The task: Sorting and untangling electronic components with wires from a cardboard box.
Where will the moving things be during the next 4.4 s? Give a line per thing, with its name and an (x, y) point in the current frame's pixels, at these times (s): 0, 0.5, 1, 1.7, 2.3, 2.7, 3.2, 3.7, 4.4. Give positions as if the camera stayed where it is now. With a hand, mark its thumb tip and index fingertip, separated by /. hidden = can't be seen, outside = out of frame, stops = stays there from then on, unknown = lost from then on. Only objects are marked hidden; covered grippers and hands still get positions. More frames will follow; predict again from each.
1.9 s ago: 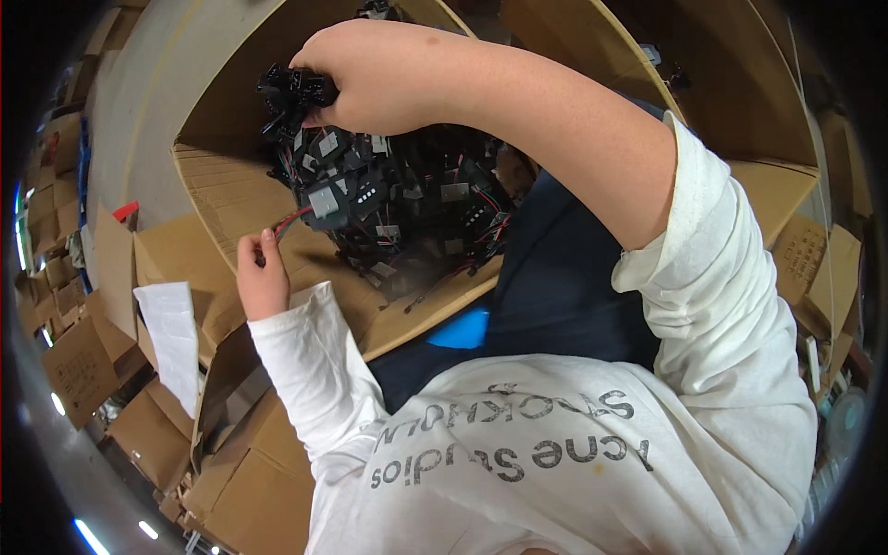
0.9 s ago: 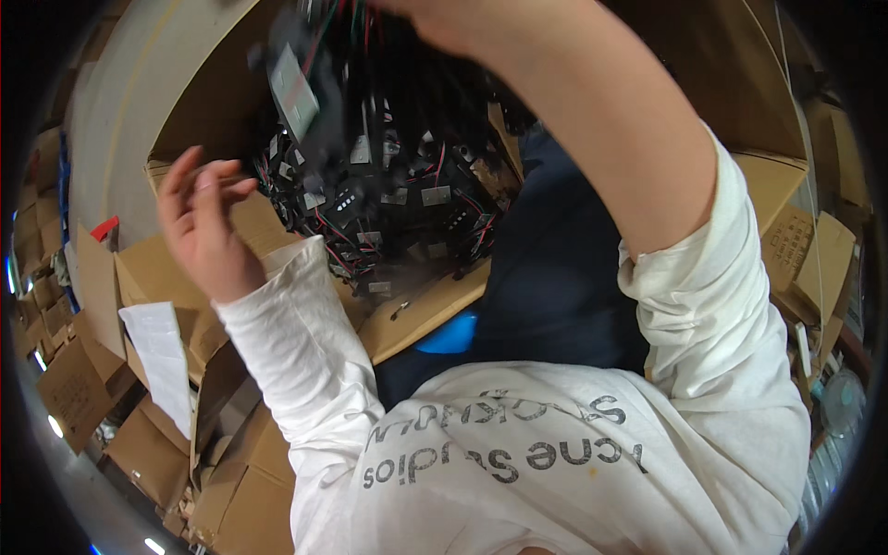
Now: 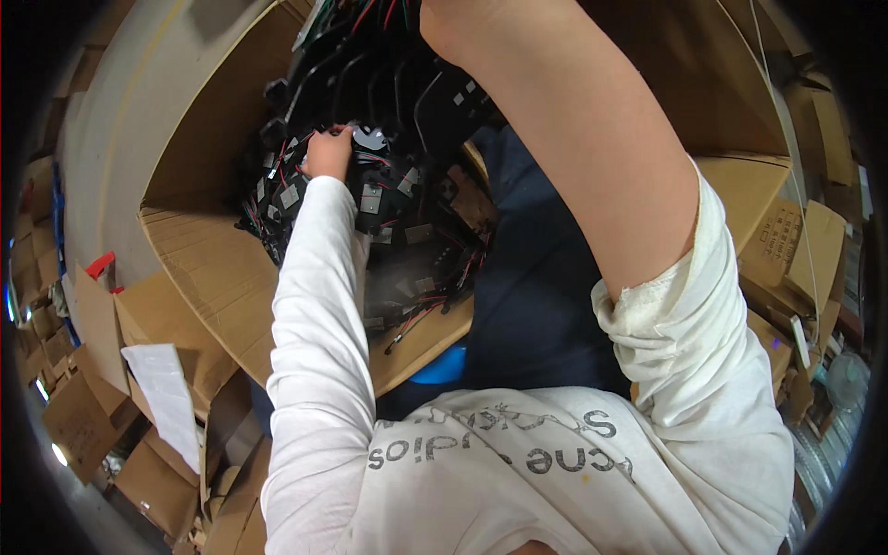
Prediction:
bundle of black wired components: (382, 67) (329, 195) (306, 371) (289, 254) (269, 285) (275, 328) (300, 389) (268, 317) (255, 261)
white plastic tie strip: hidden (195, 266) (262, 357) (203, 318) (181, 332) (204, 295) (230, 315) (259, 336) (244, 345)
left hand: (350, 131)/(339, 129) (205, 321)/(211, 309) (265, 372)/(274, 366) (178, 354)/(188, 356) (202, 352)/(215, 347) (212, 325)/(226, 308) (252, 357)/(263, 334) (261, 356)/(273, 354) (253, 429)/(269, 434)

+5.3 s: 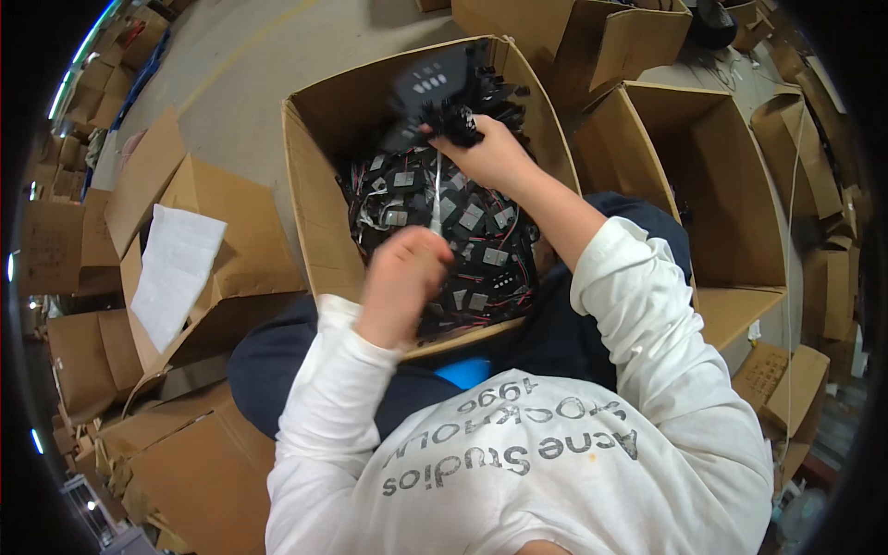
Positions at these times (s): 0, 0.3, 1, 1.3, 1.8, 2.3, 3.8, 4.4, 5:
bundle of black wired components: (455, 100) (476, 305) (428, 232) (408, 199) (405, 241) (417, 255) (408, 226) (419, 236) (418, 228)
left hand: (438, 247)/(449, 262) (451, 230)/(462, 231) (444, 289)/(444, 289) (356, 217)/(352, 197) (391, 234)/(387, 233) (417, 243)/(429, 250) (399, 261)/(382, 243) (412, 262)/(393, 245) (412, 251)/(391, 241)
right hand: (423, 140)/(431, 140) (465, 265)/(436, 247) (412, 209)/(411, 194) (415, 187)/(409, 184) (413, 215)/(410, 223) (415, 221)/(412, 221) (426, 218)/(404, 213) (432, 221)/(409, 211) (422, 211)/(405, 210)

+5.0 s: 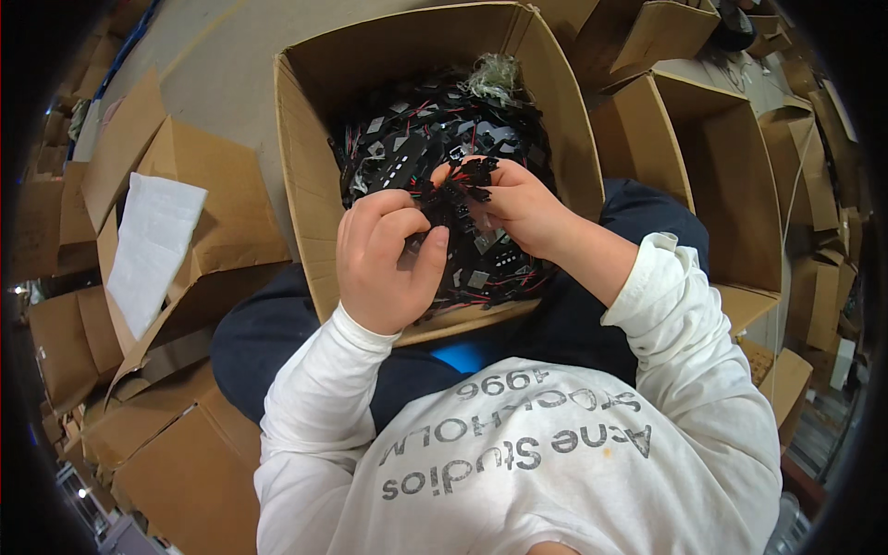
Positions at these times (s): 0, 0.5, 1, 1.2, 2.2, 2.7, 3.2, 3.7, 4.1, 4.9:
bundle of black wired components: (451, 208) (450, 232) (452, 227) (453, 225) (461, 228) (453, 233) (444, 242) (442, 230) (439, 246) (435, 254)
left hand: (443, 236)/(422, 223) (455, 259)/(417, 227) (443, 256)/(430, 232) (441, 249)/(430, 237) (462, 252)/(470, 225) (448, 237)/(446, 198) (480, 282)/(424, 180) (458, 256)/(434, 200) (421, 224)/(421, 233) (423, 251)/(421, 243)
right hand: (456, 188)/(433, 184) (453, 213)/(428, 209) (455, 219)/(428, 218) (453, 218)/(425, 209) (460, 228)/(438, 213) (468, 224)/(437, 212) (478, 234)/(441, 206) (473, 222)/(443, 191) (460, 237)/(434, 215) (443, 244)/(434, 238)

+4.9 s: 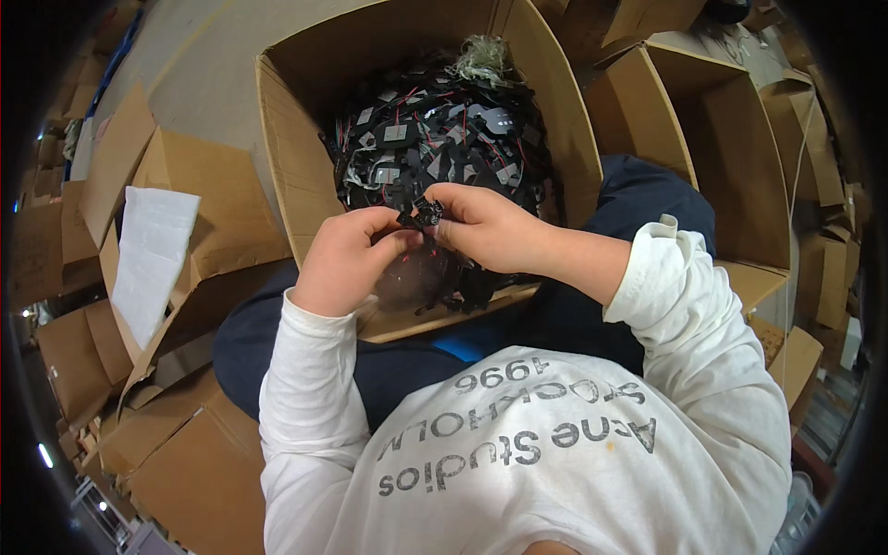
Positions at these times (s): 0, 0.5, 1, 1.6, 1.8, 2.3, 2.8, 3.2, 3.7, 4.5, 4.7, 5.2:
bundle of black wired components: (423, 243) (423, 247) (423, 240) (422, 236) (419, 241) (425, 257) (417, 255) (419, 259) (426, 198) (439, 185) (427, 176) (392, 173)
left hand: (410, 241)/(408, 232) (412, 252)/(408, 246) (403, 243)/(390, 240) (397, 246)/(390, 236) (406, 246)/(384, 246) (416, 244)/(409, 244) (392, 231)/(392, 241) (373, 216)/(379, 220) (444, 219)/(434, 206) (436, 209)/(432, 163) (429, 202)/(418, 157) (392, 203)/(398, 175)
right hand: (430, 232)/(421, 226) (429, 234)/(423, 227) (425, 226)/(417, 212) (429, 234)/(403, 221) (428, 238)/(411, 228) (429, 244)/(413, 228) (420, 240)/(406, 226) (417, 229)/(411, 216) (425, 160)/(417, 163) (446, 170)/(452, 173) (450, 177)/(470, 178) (421, 250)/(445, 234)

